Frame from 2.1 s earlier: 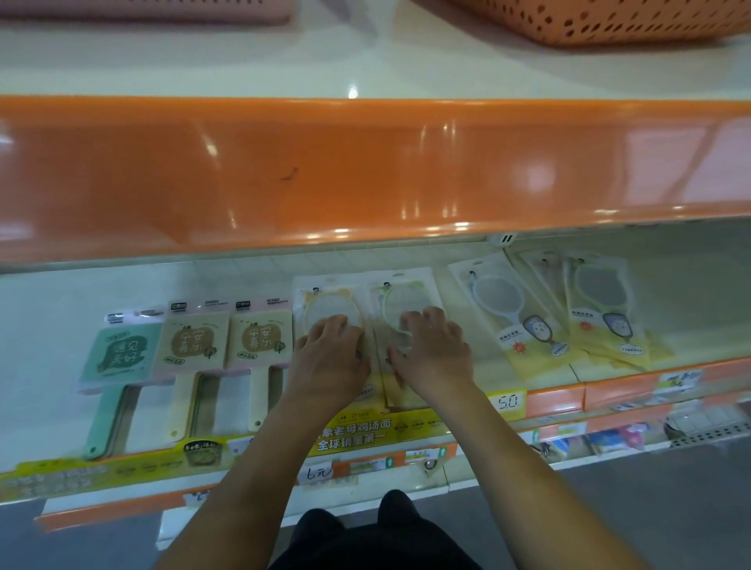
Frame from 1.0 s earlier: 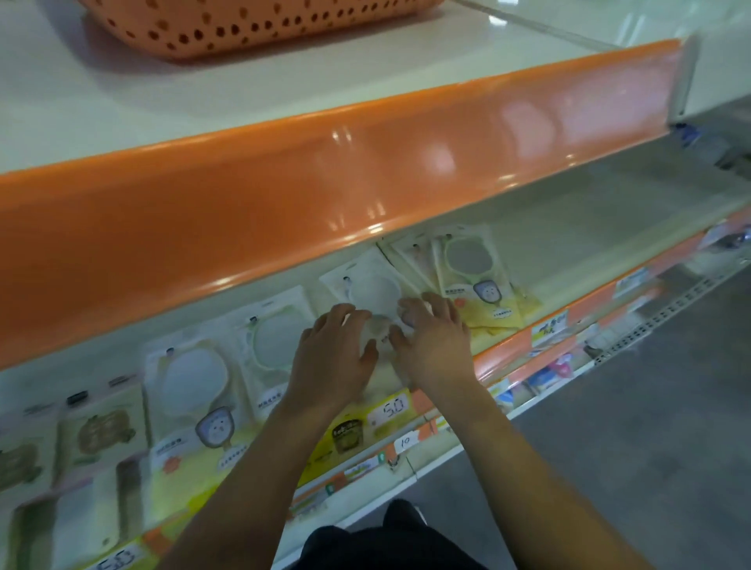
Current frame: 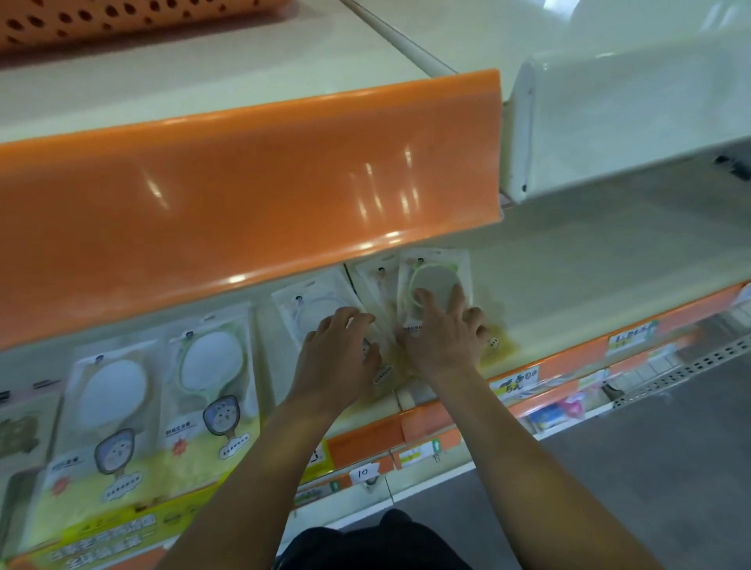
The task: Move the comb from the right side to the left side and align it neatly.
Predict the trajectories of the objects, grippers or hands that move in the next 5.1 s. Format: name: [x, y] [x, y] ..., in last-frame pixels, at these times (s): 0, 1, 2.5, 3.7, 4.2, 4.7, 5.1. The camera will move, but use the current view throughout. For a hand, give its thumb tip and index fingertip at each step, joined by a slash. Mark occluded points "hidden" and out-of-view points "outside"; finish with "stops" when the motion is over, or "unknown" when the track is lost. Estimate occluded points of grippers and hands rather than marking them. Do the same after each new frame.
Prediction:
packaged green round hand mirror: [440, 308] [441, 314] [111, 411] [102, 426] [97, 422] [98, 428] [98, 428]
left hand: [373, 343]/[371, 317] [362, 354]/[355, 324] [35, 448]/[44, 410] [46, 471]/[53, 436] [48, 469]/[56, 437] [32, 466]/[43, 417] [79, 453]/[96, 410]
right hand: [400, 327]/[417, 292] [428, 322]/[427, 304] [74, 422]/[85, 399] [71, 466]/[94, 412] [68, 465]/[89, 414] [60, 465]/[100, 418] [156, 446]/[183, 412]

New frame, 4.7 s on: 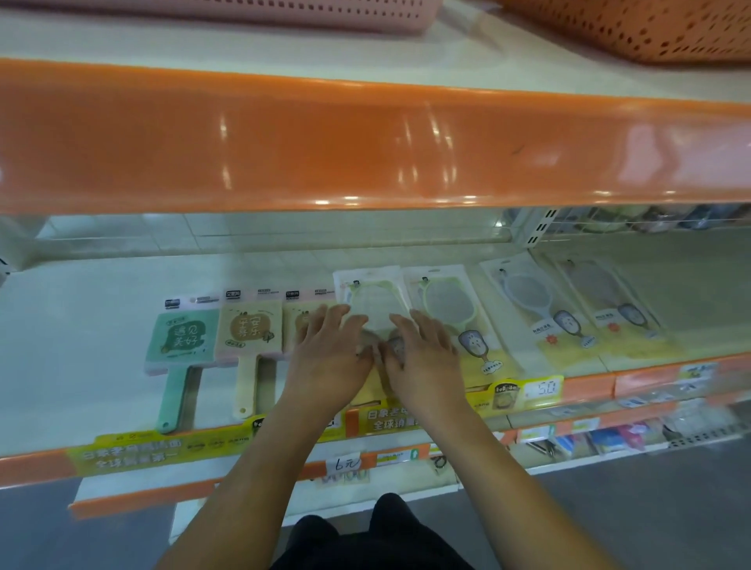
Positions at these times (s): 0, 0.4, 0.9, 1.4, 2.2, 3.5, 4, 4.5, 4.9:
packaged pale blue round hand mirror: [542, 313] [542, 313] [542, 313] [542, 313] [538, 312] [537, 315] [535, 318] [537, 316] [506, 298]
left hand: [368, 343]/[364, 310] [403, 341]/[401, 314] [490, 331]/[484, 304] [550, 320]/[538, 295] [535, 311]/[522, 290] [519, 324]/[506, 302] [525, 326]/[513, 304] [522, 322]/[509, 301] [478, 319]/[466, 296]
right hand: [381, 348]/[393, 323] [445, 351]/[454, 333] [520, 333]/[523, 318] [565, 320]/[575, 299] [528, 319]/[535, 293] [537, 330]/[531, 311] [523, 332]/[527, 303] [540, 320]/[531, 301] [508, 302]/[497, 280]

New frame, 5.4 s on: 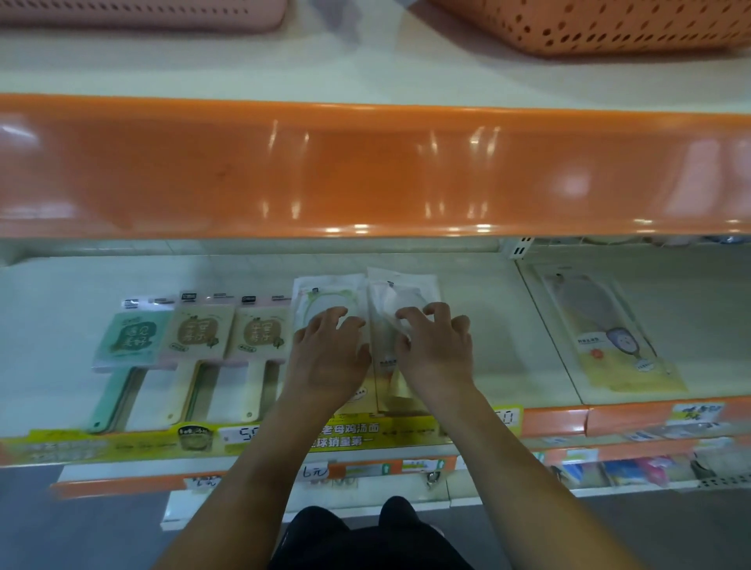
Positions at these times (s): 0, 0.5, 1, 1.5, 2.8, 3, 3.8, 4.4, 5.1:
packaged pink round hand mirror: [602, 328] [602, 328] [602, 328] [602, 328] [602, 331] [599, 328] [562, 326] [439, 314] [336, 340]
left hand: [364, 343]/[361, 318] [355, 352]/[353, 337] [353, 354]/[354, 337] [401, 352]/[401, 321] [588, 349]/[578, 321] [587, 348]/[575, 320] [541, 348]/[529, 321] [409, 339]/[400, 312] [299, 362]/[300, 338]
right hand: [403, 331]/[399, 311] [390, 349]/[400, 327] [379, 348]/[397, 324] [420, 342]/[434, 315] [583, 338]/[599, 306] [582, 339]/[593, 310] [562, 328]/[559, 315] [434, 317]/[442, 297] [325, 346]/[342, 327]

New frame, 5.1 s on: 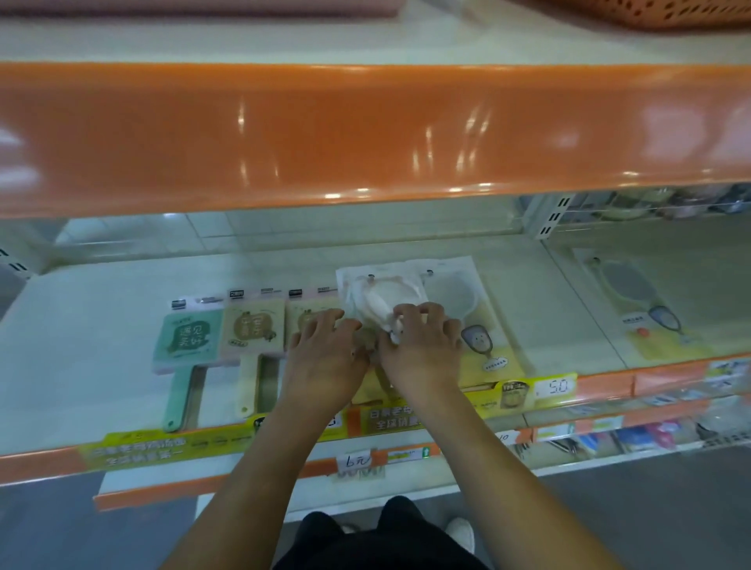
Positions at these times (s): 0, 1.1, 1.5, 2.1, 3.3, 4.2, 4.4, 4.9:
packaged green round hand mirror: [642, 304] [642, 304] [642, 304] [642, 304] [600, 305] [466, 320] [461, 320] [462, 325]
left hand: [363, 348]/[358, 326] [370, 331]/[362, 306] [462, 323]/[454, 296] [600, 318]/[588, 293] [572, 318]/[558, 293] [429, 329]/[421, 302] [418, 333]/[413, 313] [423, 347]/[406, 324]
right hand: [385, 331]/[397, 312] [383, 336]/[402, 306] [475, 316]/[492, 291] [605, 313]/[619, 293] [608, 313]/[599, 290] [469, 325]/[468, 299] [460, 332]/[461, 311] [450, 337]/[455, 310]

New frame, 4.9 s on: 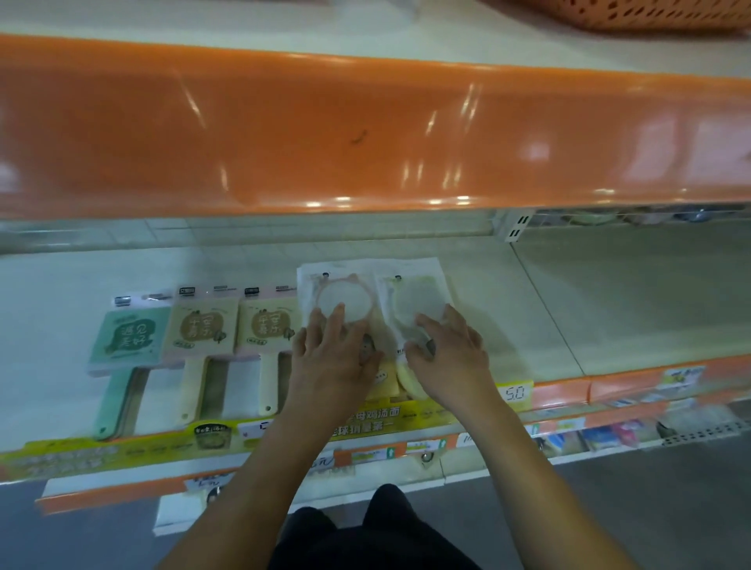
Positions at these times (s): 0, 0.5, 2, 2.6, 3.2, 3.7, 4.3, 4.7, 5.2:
left hand: [378, 352]/[364, 327] [393, 383]/[374, 343] [377, 340]/[359, 309] [370, 336]/[357, 312] [367, 278]/[348, 255] [369, 278]/[353, 265] [382, 338]/[372, 300] [383, 337]/[372, 299] [384, 349]/[380, 313]
right hand: [408, 341]/[415, 313] [403, 380]/[407, 331] [420, 326]/[417, 294] [414, 325]/[410, 307] [391, 271]/[391, 250] [388, 275]/[386, 261] [404, 324]/[403, 296] [404, 325]/[403, 294] [397, 332]/[398, 301]

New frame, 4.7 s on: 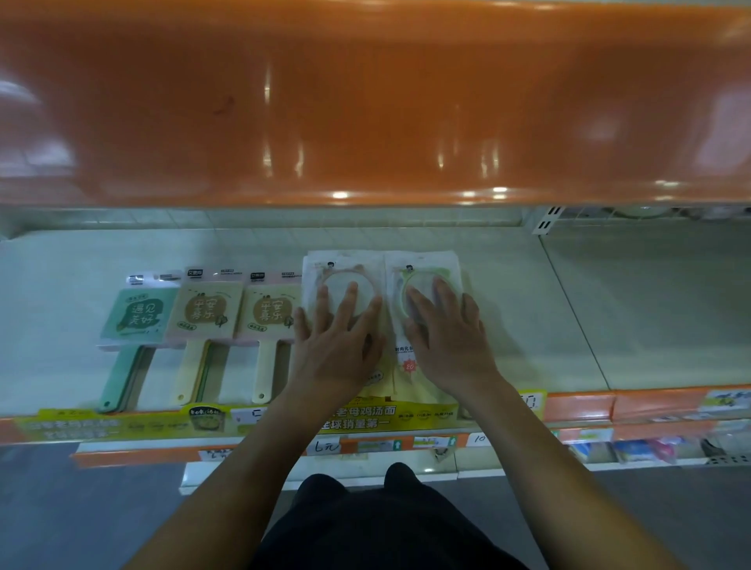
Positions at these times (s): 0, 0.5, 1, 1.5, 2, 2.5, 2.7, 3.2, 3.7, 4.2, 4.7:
left hand: [383, 333]/[376, 291] [383, 345]/[382, 307] [377, 381]/[383, 343] [379, 378]/[386, 340] [383, 381]/[382, 345] [314, 382]/[312, 345] [249, 380]/[250, 344] [137, 355]/[136, 312] [156, 339]/[159, 307] [160, 341]/[161, 308] [169, 338]/[165, 300]
right hand: [408, 320]/[411, 287] [400, 328]/[405, 295] [418, 378]/[416, 341] [421, 377]/[419, 341] [415, 377]/[418, 337] [349, 358]/[350, 326] [290, 356]/[293, 324] [234, 357]/[242, 327] [239, 347]/[248, 319] [240, 343]/[246, 317] [215, 339]/[242, 314]

